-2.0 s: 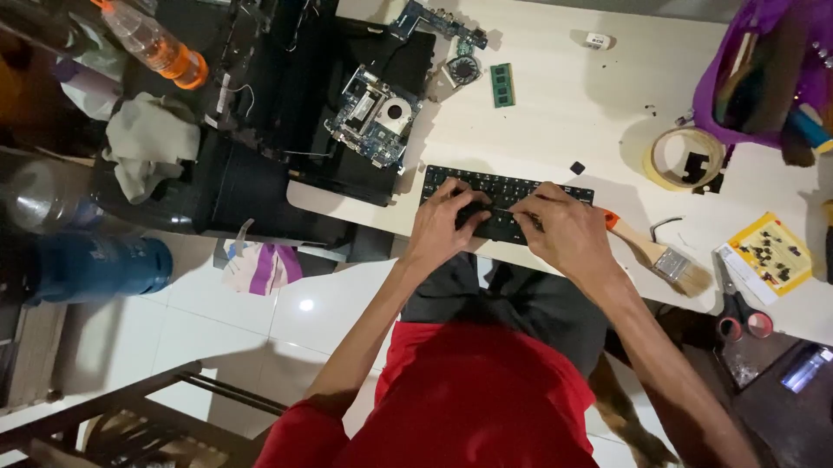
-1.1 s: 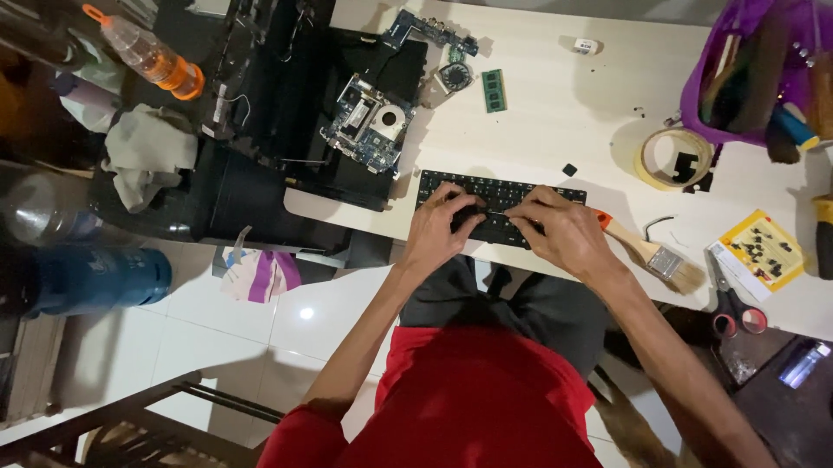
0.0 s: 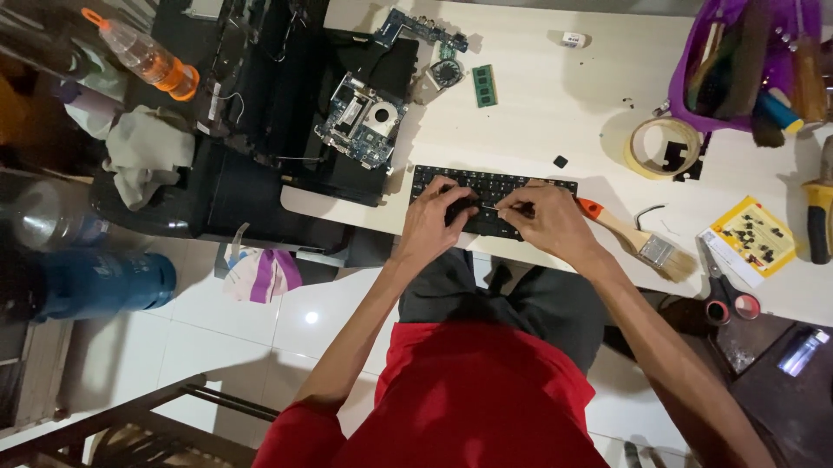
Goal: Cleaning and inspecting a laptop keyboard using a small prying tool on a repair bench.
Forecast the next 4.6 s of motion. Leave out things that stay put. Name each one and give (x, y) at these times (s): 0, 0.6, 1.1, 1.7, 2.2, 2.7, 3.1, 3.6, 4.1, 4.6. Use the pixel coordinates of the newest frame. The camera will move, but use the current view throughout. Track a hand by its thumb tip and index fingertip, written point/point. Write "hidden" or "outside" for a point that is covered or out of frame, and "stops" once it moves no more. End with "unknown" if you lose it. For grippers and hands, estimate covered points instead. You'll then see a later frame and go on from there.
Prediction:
black laptop keyboard: (492, 204) (492, 204) (492, 204) (492, 204) (493, 204) (490, 198) (490, 184) (501, 190) (506, 201) (507, 210)
small thin prying screwdriver: (497, 207) (496, 206) (494, 206) (497, 208) (557, 156) (608, 179) (602, 199) (547, 223) (556, 198) (544, 169)
left hand: (468, 210)/(470, 194) (472, 209)/(472, 195) (472, 213)/(471, 197) (468, 207)/(472, 195) (493, 243)/(495, 174) (493, 236)/(486, 170) (519, 215)/(474, 156) (469, 201)/(483, 179) (493, 244)/(500, 230) (527, 227)/(527, 204)
right hand: (504, 215)/(500, 210) (509, 213)/(502, 208) (505, 211)/(502, 209) (504, 216)/(501, 207) (557, 171)/(562, 158) (615, 189)/(617, 182) (604, 209)/(617, 198) (540, 231)/(546, 218) (544, 207)/(551, 193) (546, 191)/(547, 175)

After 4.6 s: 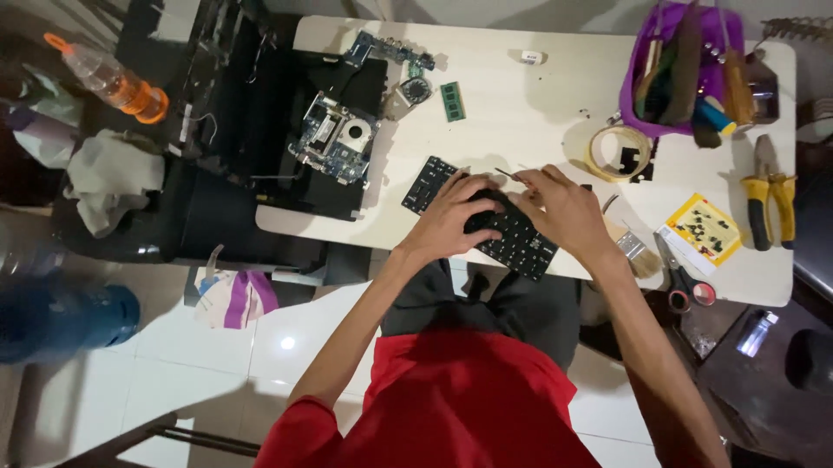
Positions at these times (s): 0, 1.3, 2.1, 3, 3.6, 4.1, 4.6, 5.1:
small thin prying screwdriver: (514, 178) (521, 209) stops
left hand: (502, 233)/(501, 212) (501, 210)/(500, 199) stops
right hand: (518, 198)/(517, 183) (529, 218)/(524, 213) (527, 214)/(523, 208) (528, 217)/(525, 213) (530, 216)/(524, 209) (525, 215)/(524, 212) stops

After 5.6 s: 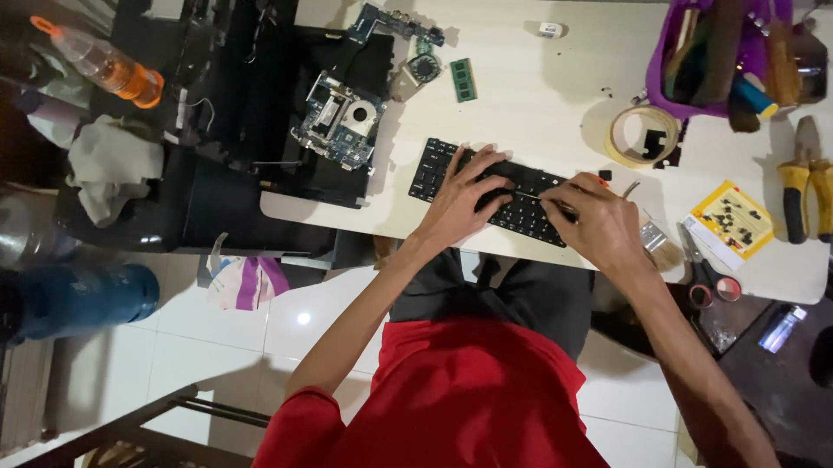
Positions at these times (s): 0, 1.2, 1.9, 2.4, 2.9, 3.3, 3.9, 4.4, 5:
small thin prying screwdriver: (538, 198) (528, 183) (521, 175) (512, 177) (513, 177) (512, 178) (508, 182) hidden hidden
right hand: (546, 202)/(544, 197) (539, 179)/(540, 177) (527, 172)/(529, 173) (511, 178)/(524, 167) (516, 177)/(528, 169) (512, 179)/(522, 170) stops

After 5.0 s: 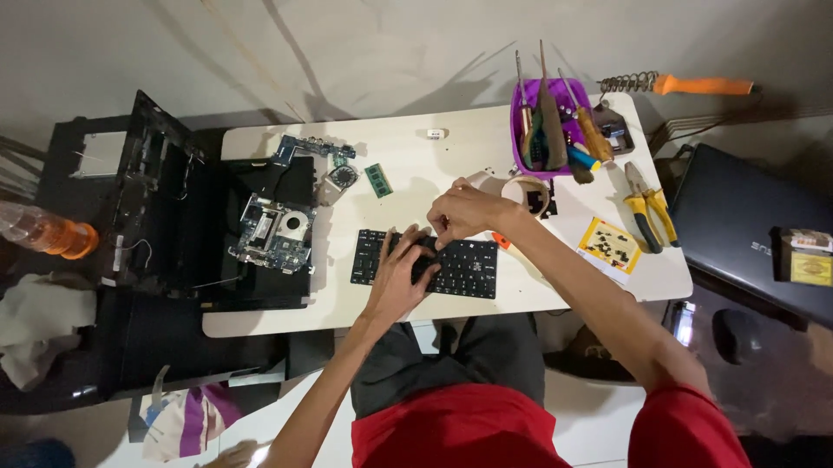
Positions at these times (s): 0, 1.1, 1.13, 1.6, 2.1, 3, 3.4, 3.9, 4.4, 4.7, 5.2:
black laptop keyboard: (424, 264) (424, 264) (424, 264) (424, 264) (424, 264) (424, 264) (431, 264) (413, 279) (411, 232) (413, 231) (424, 246)
small thin prying screwdriver: hidden (442, 252) (442, 253) (455, 257) (483, 269) (486, 274) (485, 279) (505, 271) (493, 279) (502, 259) (519, 256)
small black keycap: hidden hidden hidden hidden (416, 248) (489, 224) stops
left hand: (442, 265)/(433, 258) (444, 265)/(436, 255) (443, 265)/(436, 256) (435, 259)/(434, 257) (422, 247)/(425, 248) (480, 211)/(477, 215) (446, 302)/(446, 237) (437, 280)/(424, 250) (383, 235)/(383, 240) (391, 240)/(389, 245) (404, 263)/(398, 255)
right hand: (437, 253)/(448, 240) (447, 248)/(456, 241) (447, 249)/(457, 240) (462, 253)/(470, 250) (476, 273)/(485, 270) (481, 274)/(486, 268) (486, 273)/(487, 265) (496, 265)/(499, 259) (473, 274)/(475, 258) (483, 249)/(483, 237) (505, 245)/(503, 229)

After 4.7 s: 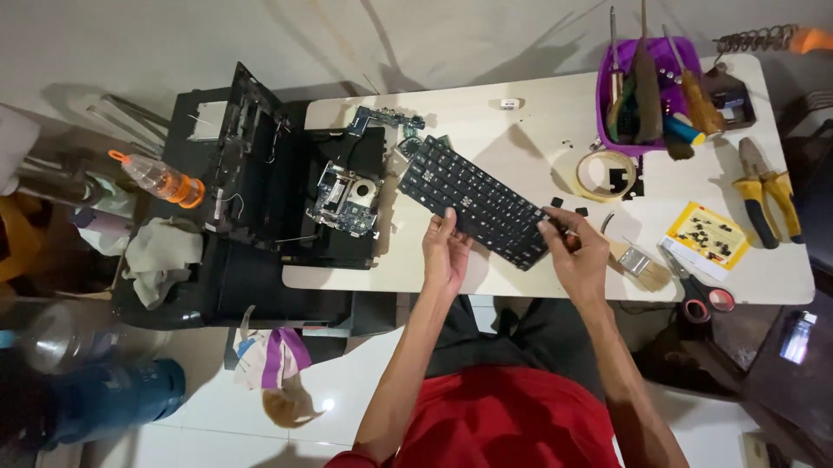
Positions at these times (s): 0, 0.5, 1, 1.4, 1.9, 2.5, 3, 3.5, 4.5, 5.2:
black laptop keyboard: (475, 203) (487, 219) (484, 217) (485, 217) (484, 218) (483, 218) (493, 245) (480, 235) stops
small thin prying screwdriver: (568, 237) (587, 235) (571, 225) (571, 224) (572, 224) (576, 226) (584, 188) (560, 209) (499, 239) (500, 229)
left hand: (452, 209)/(450, 214) (464, 235)/(459, 226) (463, 224)/(457, 213) (463, 227)/(458, 215) (462, 231)/(458, 221) (459, 238)/(451, 234) (449, 288)/(449, 281) (432, 251)/(414, 249) (476, 245)/(476, 232) (476, 243)/(476, 231)
right hand: (547, 225)/(549, 212) (572, 222)/(572, 205) (553, 226)/(573, 199) (550, 223)/(571, 199) (552, 225)/(569, 201) (556, 226)/(566, 211) (570, 186)/(565, 174) (554, 214)/(555, 207) (514, 248)/(506, 243) (511, 233)/(509, 243)

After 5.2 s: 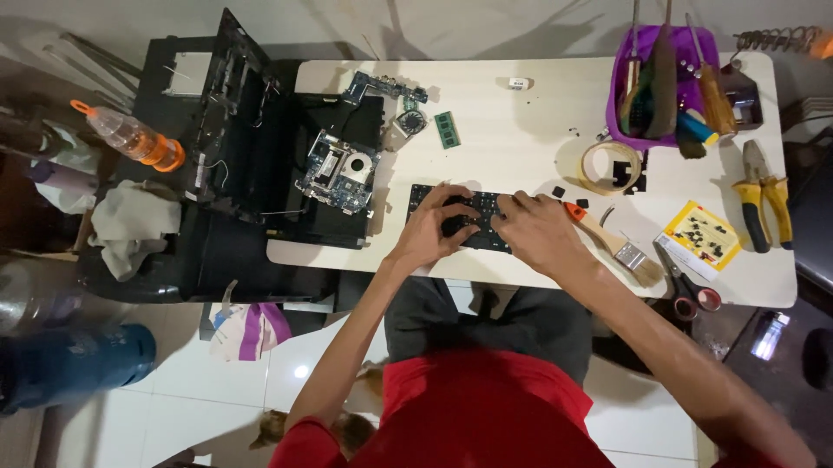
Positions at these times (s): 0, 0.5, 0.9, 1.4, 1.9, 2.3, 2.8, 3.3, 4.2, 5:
right hand: (512, 220)/(508, 230) (523, 226)/(507, 227) (522, 228)/(505, 230) (517, 232)/(503, 232) (524, 230)/(501, 228) (522, 233)/(506, 231) (523, 236)/(503, 232) (520, 225)/(509, 224) stops

